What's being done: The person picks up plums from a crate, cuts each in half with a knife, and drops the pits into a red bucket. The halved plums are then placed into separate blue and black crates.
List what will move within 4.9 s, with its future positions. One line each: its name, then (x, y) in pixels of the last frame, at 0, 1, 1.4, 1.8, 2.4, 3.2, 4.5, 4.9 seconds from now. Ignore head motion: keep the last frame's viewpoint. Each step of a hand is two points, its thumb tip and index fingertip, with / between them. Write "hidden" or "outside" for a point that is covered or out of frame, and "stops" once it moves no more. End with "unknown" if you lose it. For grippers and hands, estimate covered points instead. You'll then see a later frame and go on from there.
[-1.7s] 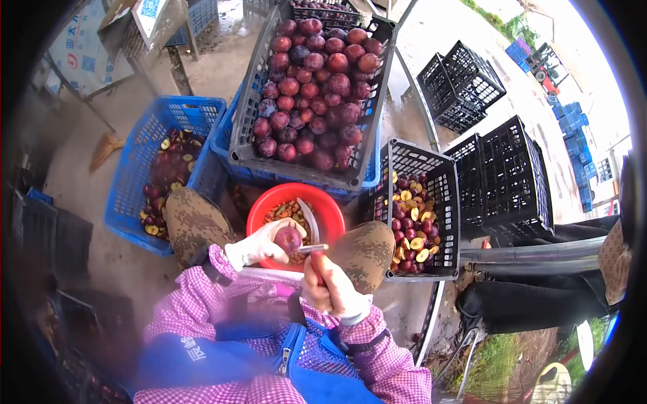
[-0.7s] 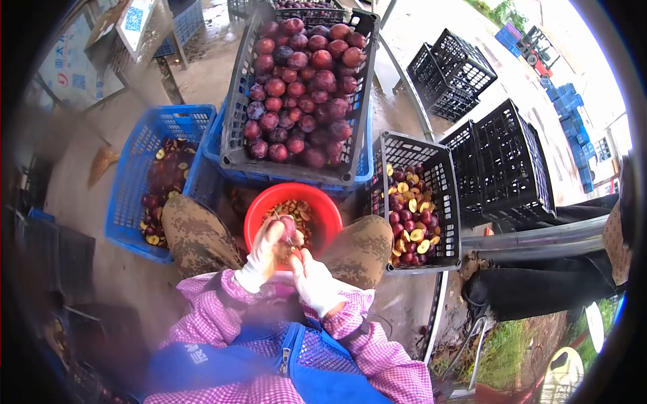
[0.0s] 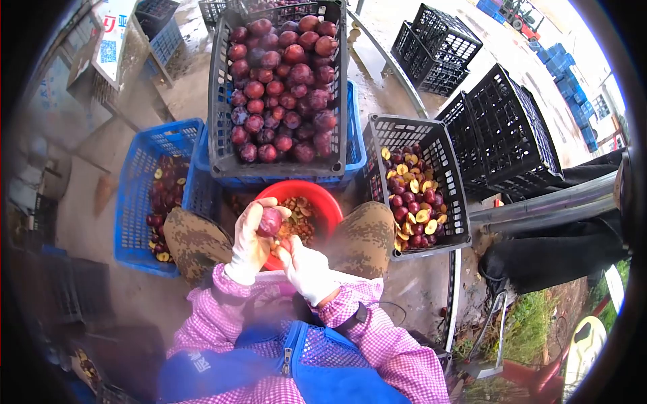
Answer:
red-handled knife: (280, 239) (304, 236) (284, 221) (316, 206) (254, 168) (360, 220) (306, 239) (307, 244)
dark red plum: (268, 221) (243, 184) (289, 245) (295, 255) (125, 194) hidden hidden hidden
dark red plum: (283, 142) (283, 142) (283, 142) (283, 142) (283, 142) (294, 143) (293, 238) (287, 226)
left hand: (260, 205)/(269, 193) (219, 177)/(249, 169) (281, 231)/(296, 233) (293, 229)/(302, 257) (263, 197)/(278, 185) (294, 142)/(292, 126) (304, 246)/(294, 221) (289, 234)/(290, 205)
right hand: (279, 245)/(287, 239) (303, 243)/(307, 238) (289, 227)/(301, 227) (298, 219)/(298, 219) (239, 198)/(231, 191) (356, 224)/(345, 224) (308, 243)/(303, 257) (309, 251)/(315, 255)

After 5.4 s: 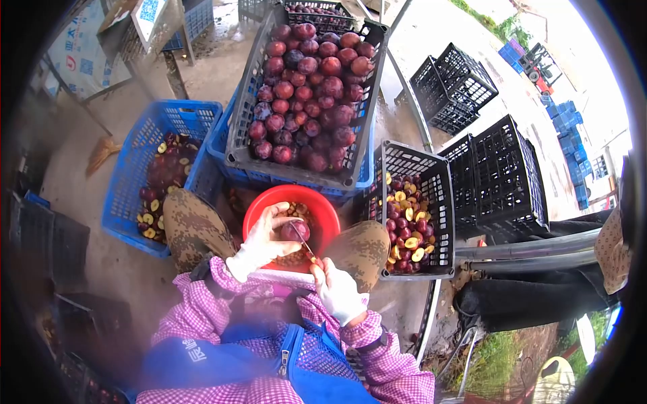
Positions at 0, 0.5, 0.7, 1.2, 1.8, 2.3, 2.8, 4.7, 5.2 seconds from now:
red-handled knife: (309, 252) (302, 250) (308, 248) (297, 241) (296, 242) (299, 232) (297, 239) (323, 214) (354, 242)
dark red plum: (295, 231) (293, 228) (297, 225) (292, 222) (291, 219) (293, 213) (292, 217) (344, 187) hidden
left hand: (297, 242)/(286, 201) (298, 226)/(300, 212) (301, 224)/(304, 209) (300, 221)/(303, 208) (292, 217)/(298, 202) (299, 216)/(301, 202) (295, 212)/(295, 200) (321, 174)/(334, 161) (321, 167)/(311, 138)
right hand: (312, 263)/(319, 263) (299, 254)/(305, 251) (302, 249)/(305, 245) (294, 247)/(296, 241) (295, 248)/(297, 246) (297, 240)/(302, 238) (293, 243)/(295, 240) (317, 226)/(315, 213) (350, 250)/(343, 249)

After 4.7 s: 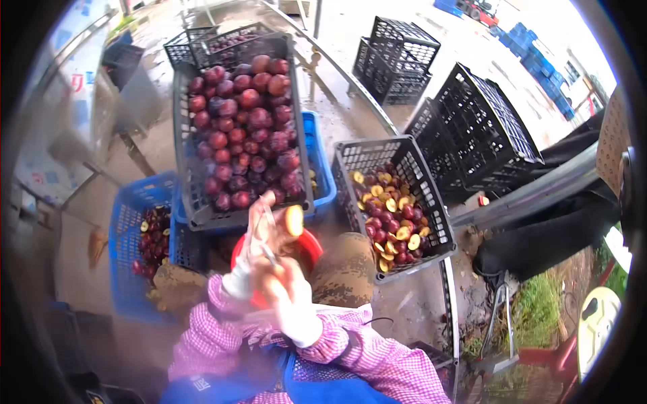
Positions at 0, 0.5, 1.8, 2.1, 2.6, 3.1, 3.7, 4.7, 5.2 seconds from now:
red-handled knife: (271, 259) (326, 265) (279, 282) (280, 293) (284, 293) (278, 287) (272, 289) (300, 259) (259, 284)
dark red plum: hidden (265, 186) (265, 286) (249, 278) (257, 274) (261, 268) (258, 267) (252, 259) (272, 301)
left hand: (253, 224)/(268, 201) (282, 197)/(264, 173) (276, 293)/(264, 267) (256, 289)/(249, 256) (258, 280)/(256, 255) (251, 268)/(265, 257) (245, 262)/(263, 253) (226, 251)/(249, 246) (265, 274)/(279, 284)
right hand: (268, 272)/(264, 260) (322, 276)/(318, 275) (275, 294)/(284, 292) (283, 300)/(287, 324) (284, 299)/(289, 296) (275, 294)/(282, 287) (269, 294)/(275, 288) (287, 275)/(290, 273) (265, 285)/(278, 281)

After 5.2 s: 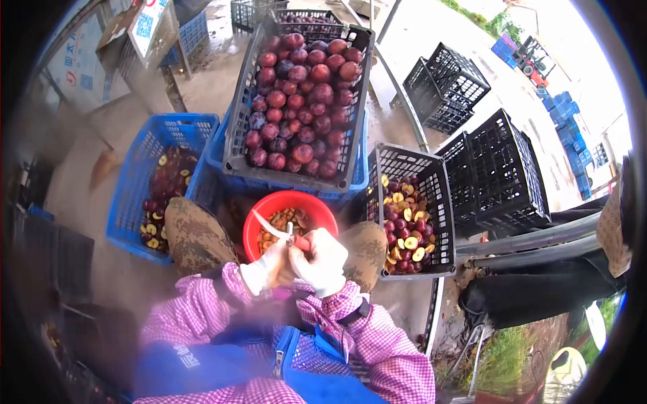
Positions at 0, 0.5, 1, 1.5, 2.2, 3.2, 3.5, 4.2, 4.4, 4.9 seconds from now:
red-handled knife: (287, 237) (350, 206) (288, 149) (366, 229) (309, 222) (305, 247) (306, 253) (296, 246) (297, 242) (297, 239)
dark red plum: (293, 259) (310, 248) (187, 154) hidden hidden hidden hidden hidden hidden hidden
dark red plum: (302, 154) (302, 154) (302, 154) (303, 152) (297, 218) (286, 226) (288, 228) (288, 220) (291, 217) (290, 213)
left hand: (294, 230)/(304, 244) (296, 231)/(314, 256) (277, 210)/(291, 212) (305, 160)/(295, 134) (306, 226)/(298, 197) (287, 235)/(287, 210) (289, 237)/(291, 211) (282, 208)/(294, 210) (283, 208)/(295, 206) (289, 209)/(291, 198)
right hand: (293, 239)/(307, 240) (342, 216)/(323, 222) (278, 169)/(269, 164) (357, 239)/(347, 236) (310, 231)/(311, 237) (304, 253)/(306, 258) (305, 261)/(311, 261) (292, 250)/(299, 248) (294, 247)/(301, 246) (293, 244)/(301, 243)

